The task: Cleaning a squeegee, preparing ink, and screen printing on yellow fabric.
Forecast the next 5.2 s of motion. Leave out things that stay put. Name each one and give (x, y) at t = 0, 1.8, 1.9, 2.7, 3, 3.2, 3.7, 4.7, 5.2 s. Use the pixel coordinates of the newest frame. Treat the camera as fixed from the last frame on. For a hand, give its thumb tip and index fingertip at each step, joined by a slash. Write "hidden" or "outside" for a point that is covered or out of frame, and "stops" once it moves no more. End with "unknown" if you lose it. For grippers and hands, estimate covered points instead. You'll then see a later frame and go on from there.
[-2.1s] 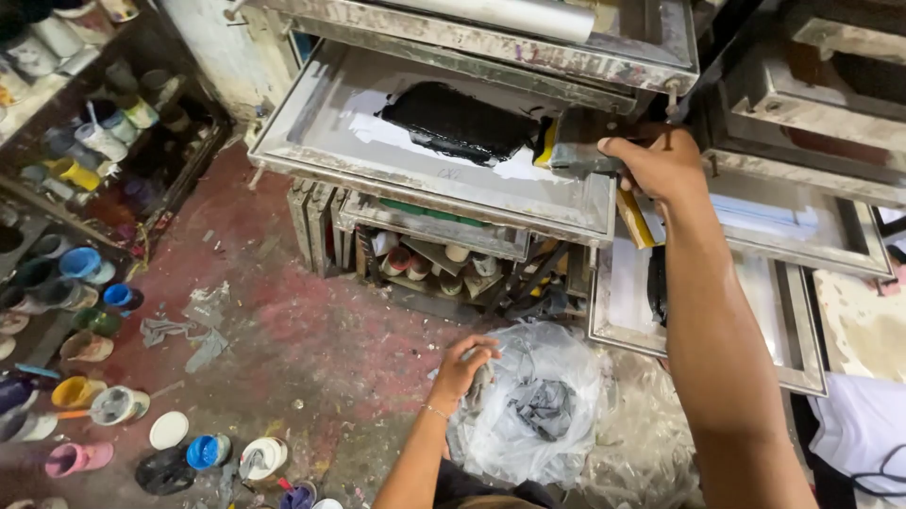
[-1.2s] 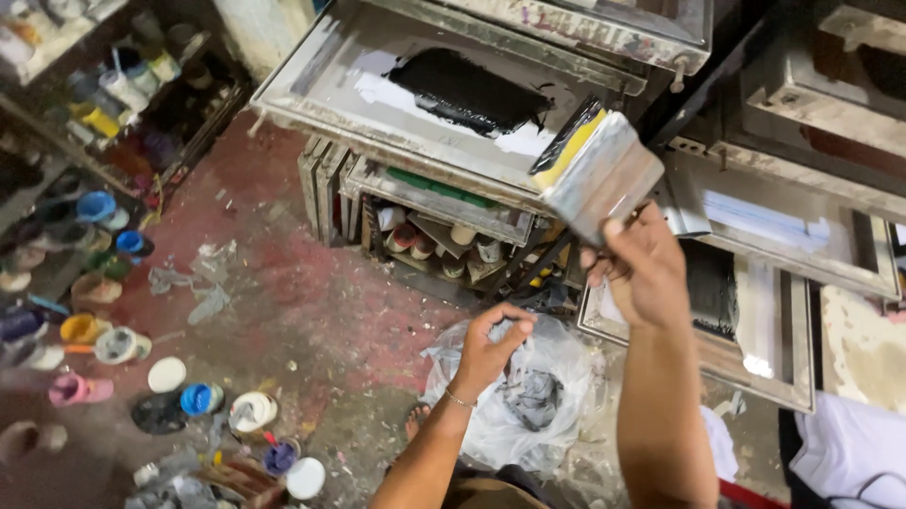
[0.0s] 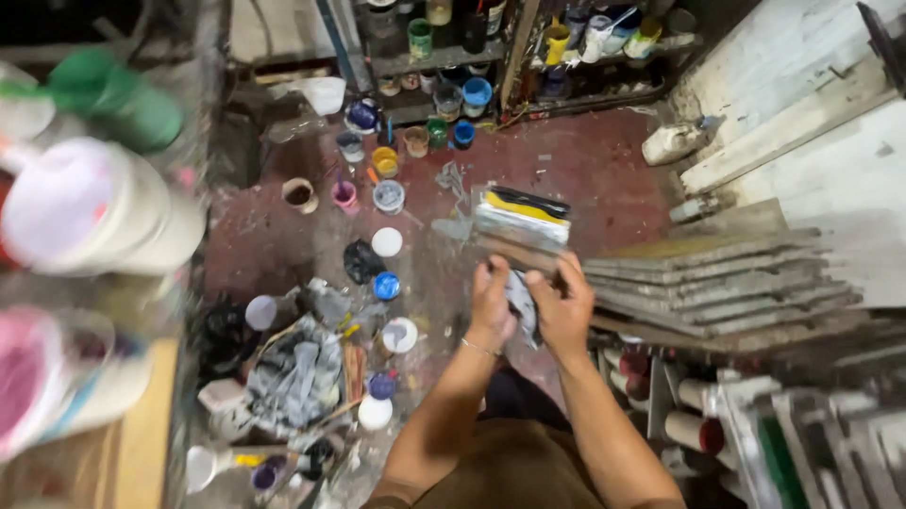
squeegee with yellow rubber blade: (521, 229) outside outside outside outside outside outside outside outside
light gray cloth rag: (522, 304) outside outside (502, 4) (500, 6) outside outside outside outside
left hand: (494, 255)/(500, 267) outside outside outside outside outside outside outside outside
right hand: (531, 273)/(535, 266) outside outside outside outside outside outside outside outside

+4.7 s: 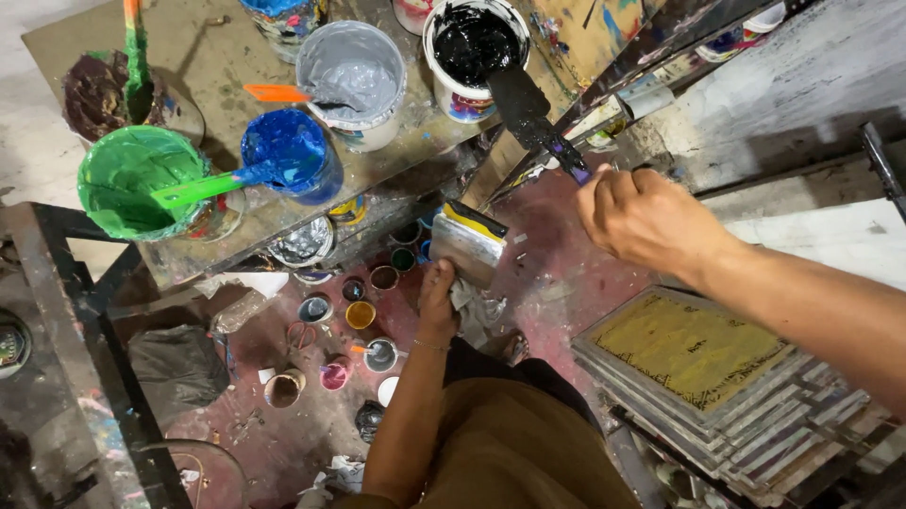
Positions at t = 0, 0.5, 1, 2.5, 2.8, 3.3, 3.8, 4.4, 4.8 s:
squeegee with yellow rubber blade: (467, 243) (466, 237) (477, 195) (516, 217) (488, 217) (458, 216) (477, 198) (537, 199) (532, 198)
light gray cloth rag: (471, 305) (470, 297) (440, 244) (478, 248) (449, 251) (423, 259) (436, 240) (511, 232) (516, 245)
ink spatula with purple handle: (541, 130) (551, 147) (603, 214) (590, 209) (570, 114) (541, 133) (614, 173) (677, 261) (670, 256)
left hand: (443, 260)/(458, 267) (446, 257)/(452, 261) (460, 215)/(462, 218) (507, 227)/(495, 231) (474, 233)/(468, 233) (438, 236)/(438, 250) (453, 221)/(454, 207) (509, 205)/(515, 178) (519, 215)/(531, 183)
right hand: (619, 201)/(610, 176) (641, 194)/(630, 191) (654, 273)/(637, 285) (646, 262)/(624, 276) (613, 164)/(619, 172) (611, 184)/(612, 181) (687, 219)/(680, 233) (757, 305)/(738, 317) (768, 306)/(743, 315)

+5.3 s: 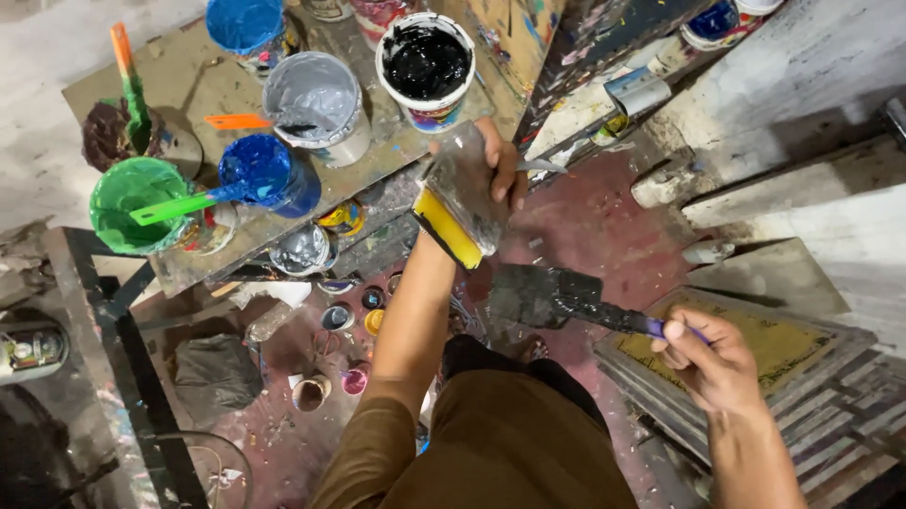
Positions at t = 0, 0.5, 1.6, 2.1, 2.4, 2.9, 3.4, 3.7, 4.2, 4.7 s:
squeegee with yellow rubber blade: (459, 198) (479, 201) (477, 189) (483, 190) (491, 186) (516, 182) (530, 201) (526, 209) (485, 181) (507, 184)
light gray cloth rag: (538, 165) (555, 171) (487, 241) (491, 239) (491, 241) (505, 266) (520, 271) (519, 269) (507, 270) (500, 263)
ink spatula with purple handle: (587, 307) (582, 307) (603, 292) (613, 286) (614, 275) (653, 247) (646, 240) (634, 234) (590, 261) (654, 248)
left hand: (438, 146)/(494, 168) (442, 203)/(514, 176) (434, 168)/(469, 158) (445, 172)/(475, 159) (490, 195)/(490, 167) (479, 197)/(478, 198) (512, 221)/(494, 217) (517, 225)/(498, 219) (468, 190)/(502, 177) (465, 205)/(468, 197)
right hand: (673, 332)/(655, 344) (663, 344)/(647, 350) (678, 351)/(661, 356) (684, 346)/(664, 353) (690, 343)/(670, 347) (702, 328)/(684, 337) (694, 322)/(676, 324) (687, 314)/(669, 323) (647, 326)/(647, 356) (697, 327)/(677, 337)

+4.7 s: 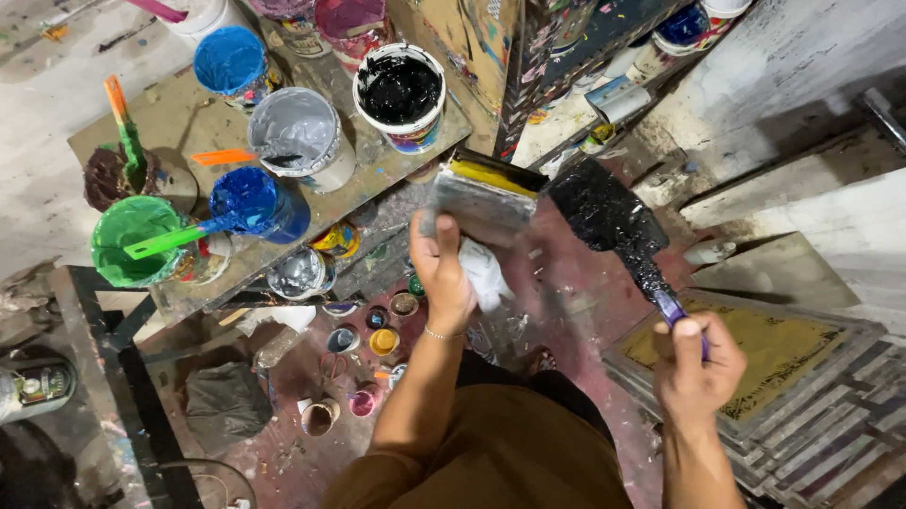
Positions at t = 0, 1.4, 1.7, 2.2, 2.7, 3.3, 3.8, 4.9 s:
squeegee with yellow rubber blade: (484, 198) (431, 258) (417, 238) (527, 224) (716, 392) outside outside outside
light gray cloth rag: (483, 274) (436, 315) (423, 300) (530, 304) (711, 488) outside outside outside
ink spatula with purple handle: (633, 250) hidden (410, 76) (410, 76) hidden hidden hidden hidden
left hand: (443, 221)/(449, 213) (406, 272)/(409, 273) (381, 253)/(398, 249) (498, 236)/(519, 233) (691, 391)/(669, 372) outside outside outside
right hand: (682, 326)/(665, 338) (440, 58)/(432, 35) (473, 154)/(487, 153) (546, 336)/(545, 339) (714, 505)/outside outside outside outside

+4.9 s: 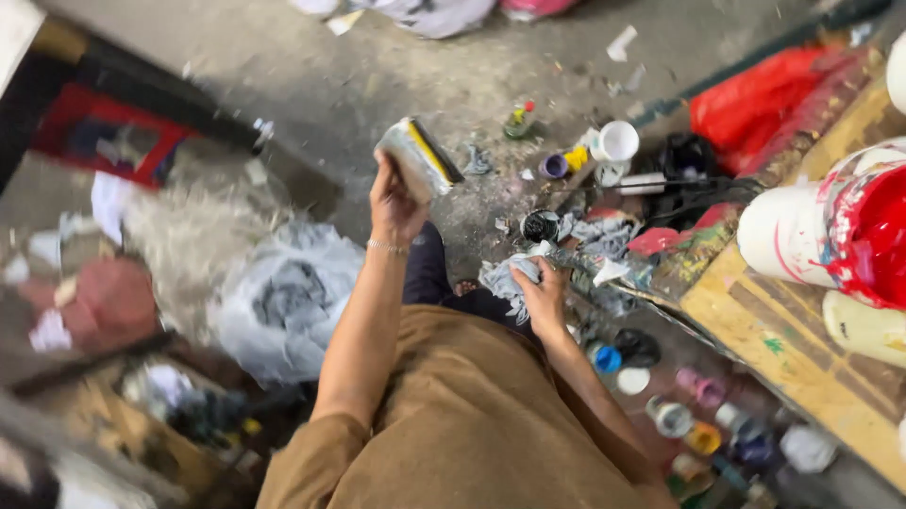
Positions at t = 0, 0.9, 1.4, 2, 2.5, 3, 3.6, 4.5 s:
squeegee with yellow rubber blade: (419, 160) (489, 110) (504, 87) (507, 81) (502, 106) (503, 147) (490, 180) (483, 198)
light gray cloth rag: (512, 280) (476, 205) (499, 179) (521, 100) (512, 159) (472, 228) (460, 246) (488, 265)
clear plastic bottle with red cap: (520, 120) (520, 120) (520, 120) (513, 116) (514, 161) (449, 195) (429, 210) (473, 250)
left hand: (382, 151)/(411, 149) (501, 90)/(497, 105) (508, 71)/(513, 83) (512, 69)/(513, 85) (516, 90)/(516, 109) (517, 138)/(513, 157) (506, 174)/(498, 185) (500, 195)/(502, 200)
right hand: (512, 269)/(520, 263) (479, 199)/(484, 206) (514, 176)/(509, 185) (515, 108)/(528, 92) (512, 156)/(522, 155) (470, 230)/(473, 235) (455, 249)/(458, 253) (484, 267)/(493, 269)

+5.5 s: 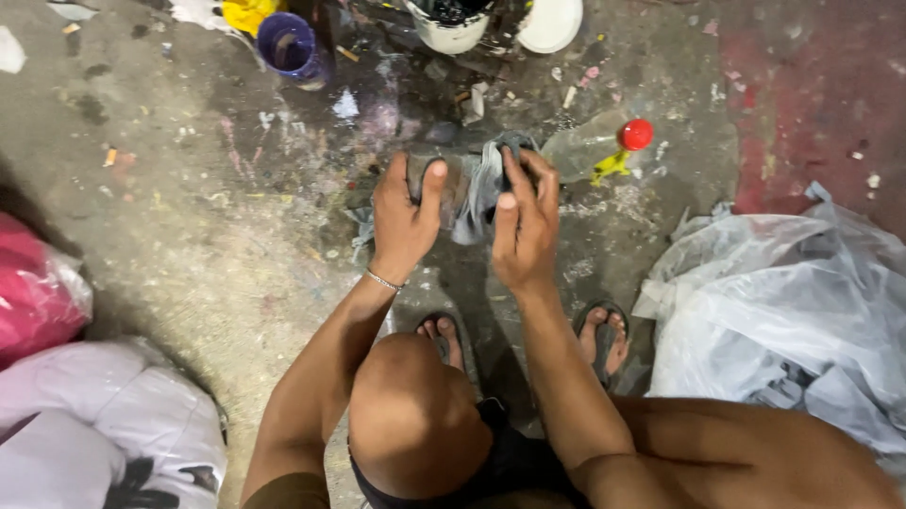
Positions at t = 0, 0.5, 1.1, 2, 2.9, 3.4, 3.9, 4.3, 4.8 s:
squeegee with yellow rubber blade: (447, 189) (423, 208) (420, 194) (404, 187) (397, 181) (408, 182) (432, 177) (436, 180) (459, 181)
light gray cloth rag: (487, 184) (490, 205) (464, 197) (453, 209) (455, 199) (461, 206) (470, 178) (472, 190) (495, 204)
left hand: (436, 166)/(426, 180) (396, 207)/(398, 191) (397, 207)/(400, 188) (363, 191)/(377, 184) (354, 190)/(363, 186) (351, 180)/(359, 166) (401, 154)/(433, 188) (409, 159)/(437, 194) (429, 170)/(453, 203)
right hand: (515, 194)/(514, 152) (520, 181)/(510, 178) (496, 184)/(485, 178) (471, 190)/(474, 186) (464, 183)/(472, 183) (471, 189)/(479, 198) (462, 208)/(473, 175) (470, 204)/(476, 190) (495, 184)/(500, 178)

